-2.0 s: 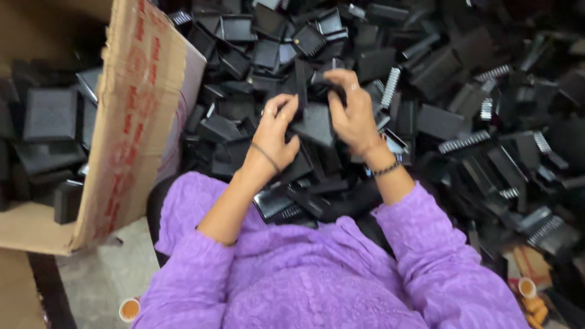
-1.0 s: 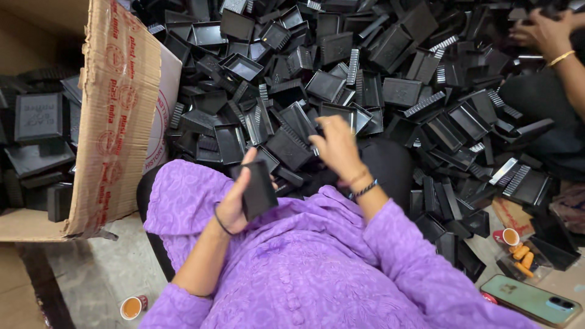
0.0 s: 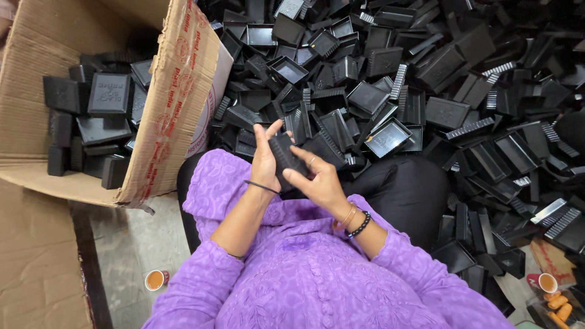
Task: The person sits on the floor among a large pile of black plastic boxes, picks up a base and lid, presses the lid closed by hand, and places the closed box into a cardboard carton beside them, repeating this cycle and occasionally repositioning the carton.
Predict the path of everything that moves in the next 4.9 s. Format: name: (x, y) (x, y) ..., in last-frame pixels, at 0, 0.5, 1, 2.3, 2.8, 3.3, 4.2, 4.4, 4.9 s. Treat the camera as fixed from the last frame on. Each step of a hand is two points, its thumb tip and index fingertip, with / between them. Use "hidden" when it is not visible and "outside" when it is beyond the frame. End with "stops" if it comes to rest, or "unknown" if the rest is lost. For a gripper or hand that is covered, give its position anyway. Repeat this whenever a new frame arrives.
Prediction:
black plastic box base: (284, 163) (266, 171) (140, 42) (140, 42) (140, 42) (140, 42) hidden hidden hidden
black plastic box lid: (289, 157) (266, 168) (140, 40) (140, 40) (140, 40) (140, 40) hidden hidden hidden
black plastic box: hidden hidden (279, 142) (272, 181) (258, 172) (135, 53) stops
black plastic box: hidden hidden hidden hidden hidden (283, 170) (292, 164) (285, 165) (267, 177)
left hand: (252, 129)/(280, 124) (255, 151)/(242, 152) (243, 128)/(229, 117) (237, 155)/(267, 155) (241, 160)/(222, 162) (260, 140)/(250, 130) (259, 141)/(285, 131) (245, 138)/(274, 127) (273, 165)/(265, 140)
right hand: (287, 176)/(291, 149) (285, 192)/(288, 179) (303, 140)/(306, 142) (272, 207)/(274, 173) (287, 184)/(287, 171) (302, 155)/(304, 151) (289, 180)/(299, 157) (285, 188)/(290, 159) (276, 195)/(281, 167)

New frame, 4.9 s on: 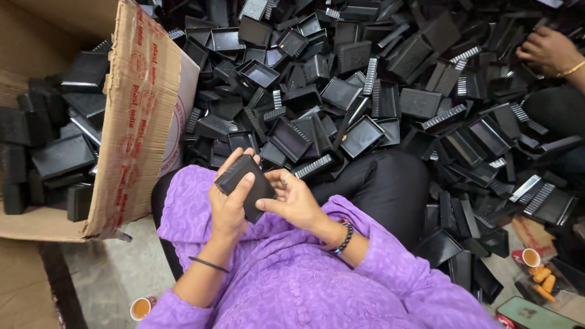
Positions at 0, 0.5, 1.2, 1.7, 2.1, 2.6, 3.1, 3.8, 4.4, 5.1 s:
black plastic box: (247, 186) (181, 177) (66, 159) stops
black plastic box base: (290, 139) (287, 138) (237, 171) (260, 165) (234, 172) (64, 113) (64, 113) (64, 113) hidden hidden
black plastic box lid: hidden hidden (302, 130) (263, 163) (233, 168) (64, 111) (64, 111) (64, 111) hidden hidden
black plastic box: hidden hidden hidden (300, 142) (300, 142) (301, 136) (270, 146) (256, 164) (5, 97) (76, 117)
black plastic box base: hidden hidden hidden hidden hidden hidden hidden hidden (280, 146) (212, 166)
right hand: (257, 204)/(260, 174) (300, 135)/(303, 129) (291, 150)/(304, 121) (258, 182)/(263, 154) (251, 184)/(254, 167) (301, 156)/(312, 130) (281, 168)/(287, 143) (259, 189)/(260, 159) (275, 159)/(288, 146) (253, 142)/(263, 133)

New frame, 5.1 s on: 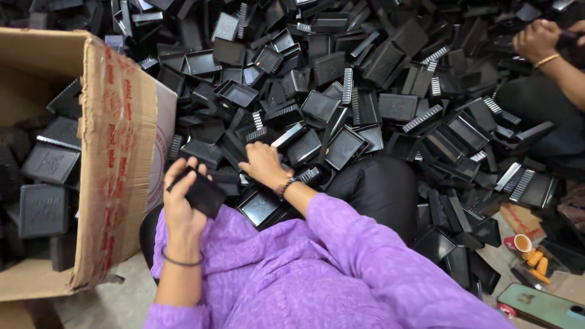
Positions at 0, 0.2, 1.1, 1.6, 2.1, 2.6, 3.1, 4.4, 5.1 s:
black plastic box base: (199, 192) (225, 213) (211, 199) (213, 197) (40, 157) (48, 159) (48, 159) (48, 159) hidden
black plastic box lid: hidden (215, 157) (216, 193) (215, 195) (40, 157) (47, 161) stops
black plastic box base: (288, 136) (288, 136) (288, 136) (288, 136) (285, 138) (234, 184) (250, 178) (143, 189) hidden
black plastic box lid: hidden hidden (267, 167) (267, 167) (267, 167) (265, 175) (256, 166) (143, 186) hidden
black plastic box base: hidden hidden hidden hidden hidden hidden hidden (265, 163) (227, 186)
left hand: (192, 174)/(184, 162) (208, 180)/(215, 182) (164, 180)/(203, 168) (174, 179)/(197, 182) (43, 144)/(13, 150) (219, 165)/(216, 158) (236, 160)/(242, 165) (128, 187)/(106, 196) (213, 186)/(225, 161)
right hand: (239, 161)/(249, 152) (237, 182)/(241, 169) (229, 225)/(228, 202) (230, 228)/(230, 200) (294, 141)/(290, 127) (262, 176)/(264, 160) (261, 171)/(266, 141) (255, 190)/(257, 169) (261, 189)/(248, 188)

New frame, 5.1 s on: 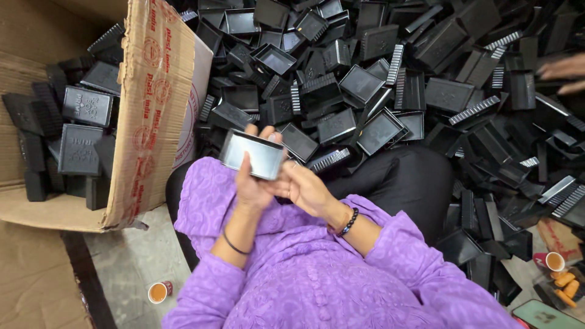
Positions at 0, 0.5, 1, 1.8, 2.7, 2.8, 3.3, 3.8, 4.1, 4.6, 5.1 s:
black plastic box base: (253, 155) (243, 155) (268, 154) hidden (94, 50) (94, 50) (94, 50) (94, 50) (94, 50) (94, 50) hidden
black plastic box lid: (297, 142) (292, 131) (272, 149) hidden (93, 48) stops
black plastic box base: (336, 125) (336, 125) (336, 125) (331, 128) (263, 176) (247, 160) (247, 156) (244, 159) (268, 160) (255, 166) (194, 146)
black plastic box lid: (362, 84) (362, 84) (362, 84) (362, 84) (362, 84) (362, 84) (362, 84) (348, 90) (272, 154) (254, 164) (190, 143)
black plastic box base: hidden hidden hidden hidden hidden hidden hidden hidden (330, 112) (330, 112) (329, 98)
left hand: (241, 154)/(254, 130) (216, 142)/(234, 127) (259, 146)/(257, 128) (87, 88)/(13, 72) (240, 155)/(252, 129) (222, 141)/(232, 120) (230, 130)/(237, 127) (209, 130)/(238, 128) (228, 131)/(262, 122) (259, 157)/(246, 126) (108, 71)/(46, 54)
right hand: (288, 164)/(274, 161) (286, 148)/(296, 126) (271, 168)/(275, 141) (335, 138)/(330, 109) (285, 163)/(268, 177) (281, 158)/(279, 160) (325, 120)/(320, 100) (343, 112)/(352, 88) (282, 175)/(285, 147) (276, 176)/(275, 159) (326, 112)/(337, 93)

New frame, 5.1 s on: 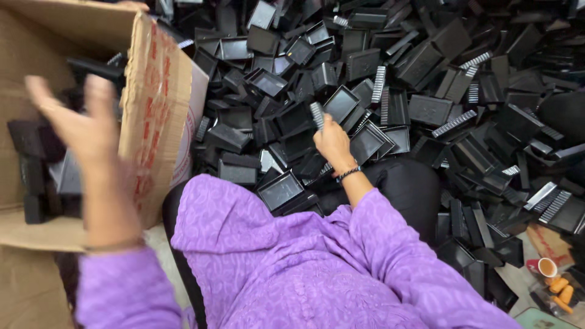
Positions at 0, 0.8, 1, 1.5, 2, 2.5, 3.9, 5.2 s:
black plastic box base: (194, 163) (90, 131) (90, 131) (90, 131) (90, 131) (90, 131) (90, 131) hidden
black plastic box lid: (187, 160) (89, 131) stops
black plastic box base: (319, 116) (267, 186) (268, 186) (262, 168) (261, 176) (44, 117) (102, 96) (102, 96)
black plastic box lid: (340, 104) (335, 101) (300, 148) (278, 163) (262, 174) (44, 117) (102, 96) (102, 96)
black plastic box base: hidden hidden hidden hidden hidden (301, 142) (236, 163) (248, 149)
left hand: (111, 94)/(53, 80) (259, 156)/(264, 151) (268, 155)/(277, 156) (230, 140)/(262, 135) (265, 167)/(256, 142) (76, 100)/(34, 82) (219, 139)/(225, 134) (239, 128)/(240, 123)
right hand: (318, 129)/(327, 111) (340, 113)/(351, 95) (309, 139)/(316, 114) (274, 178)/(281, 148) (281, 182)/(276, 162) (300, 154)/(306, 141) (367, 106)/(384, 91) (388, 66)/(389, 49)

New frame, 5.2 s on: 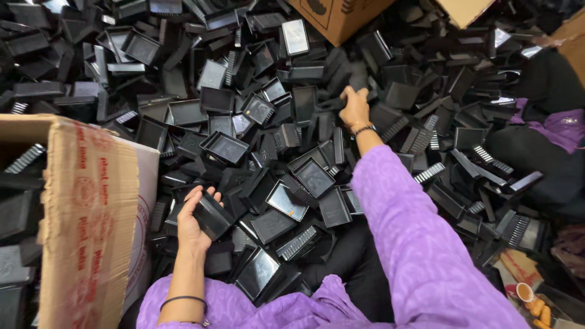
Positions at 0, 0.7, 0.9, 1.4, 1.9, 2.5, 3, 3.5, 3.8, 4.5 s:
black plastic box base: (212, 216) (209, 207) (212, 230) (227, 246) (205, 266) (241, 266) (261, 277) (245, 267) (237, 269) hidden
black plastic box lid: hidden hidden hidden hidden hidden (231, 207) (248, 251) (249, 261) (236, 266) hidden
shiny black plastic box half: hidden hidden (280, 193) (269, 211) (231, 203) hidden hidden hidden hidden hidden
left hand: (198, 195)/(199, 187) (196, 184)/(196, 179) (202, 201)/(200, 193) (234, 221)/(228, 215) (183, 240)/(189, 235) (231, 234)/(236, 234) (253, 242)/(260, 230) (214, 247)/(225, 229) (236, 257)/(222, 233) (62, 216)/outside
right hand: (344, 108)/(343, 93) (278, 228)/(265, 210) (276, 220)/(279, 203) (272, 215)/(279, 210) (242, 202)/(243, 180) (249, 203)/(254, 199) (261, 278)/(261, 247) (249, 289)/(246, 255) (250, 286)/(247, 251) (227, 231)/(228, 222)

